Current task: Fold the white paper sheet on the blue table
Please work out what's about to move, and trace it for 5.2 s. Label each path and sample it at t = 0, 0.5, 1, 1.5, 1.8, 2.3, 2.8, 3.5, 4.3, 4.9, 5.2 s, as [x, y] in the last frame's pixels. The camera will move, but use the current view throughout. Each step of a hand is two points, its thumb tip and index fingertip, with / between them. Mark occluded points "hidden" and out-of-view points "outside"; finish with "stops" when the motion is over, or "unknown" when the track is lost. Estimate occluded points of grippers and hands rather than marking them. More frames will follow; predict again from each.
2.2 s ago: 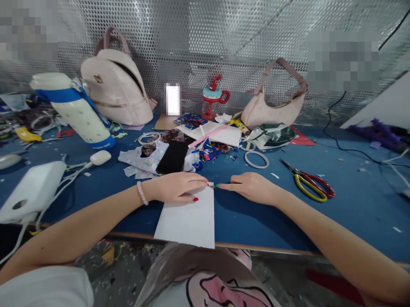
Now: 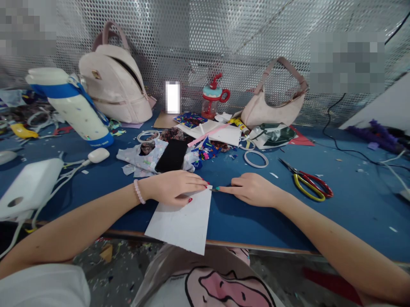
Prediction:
left hand: [190, 200]/[209, 192] [189, 199]/[209, 192] [190, 199]/[207, 191] [190, 199]/[208, 191] [189, 199]/[208, 191] [190, 200]/[208, 190] [190, 200]/[208, 190] [190, 199]/[210, 185] [191, 201]/[209, 183] [191, 200]/[210, 186] [191, 200]/[210, 186]

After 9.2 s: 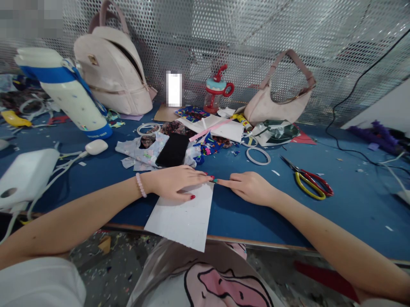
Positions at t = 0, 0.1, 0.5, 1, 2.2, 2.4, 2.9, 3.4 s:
white paper sheet: [183, 212] [183, 212] [184, 211] [184, 210] [212, 167] [211, 167] [206, 177] [207, 184]
left hand: [193, 198]/[212, 182] [193, 197]/[212, 182] [193, 198]/[211, 179] [195, 195]/[213, 176] [191, 154]/[194, 146] [193, 158]/[195, 151] [198, 159]/[201, 156] [195, 157]/[200, 138]
right hand: [230, 185]/[217, 183] [230, 184]/[216, 182] [237, 175]/[221, 171] [239, 174]/[225, 165] [239, 172]/[237, 173] [239, 173]/[234, 172] [239, 174]/[236, 175] [240, 174]/[230, 169]

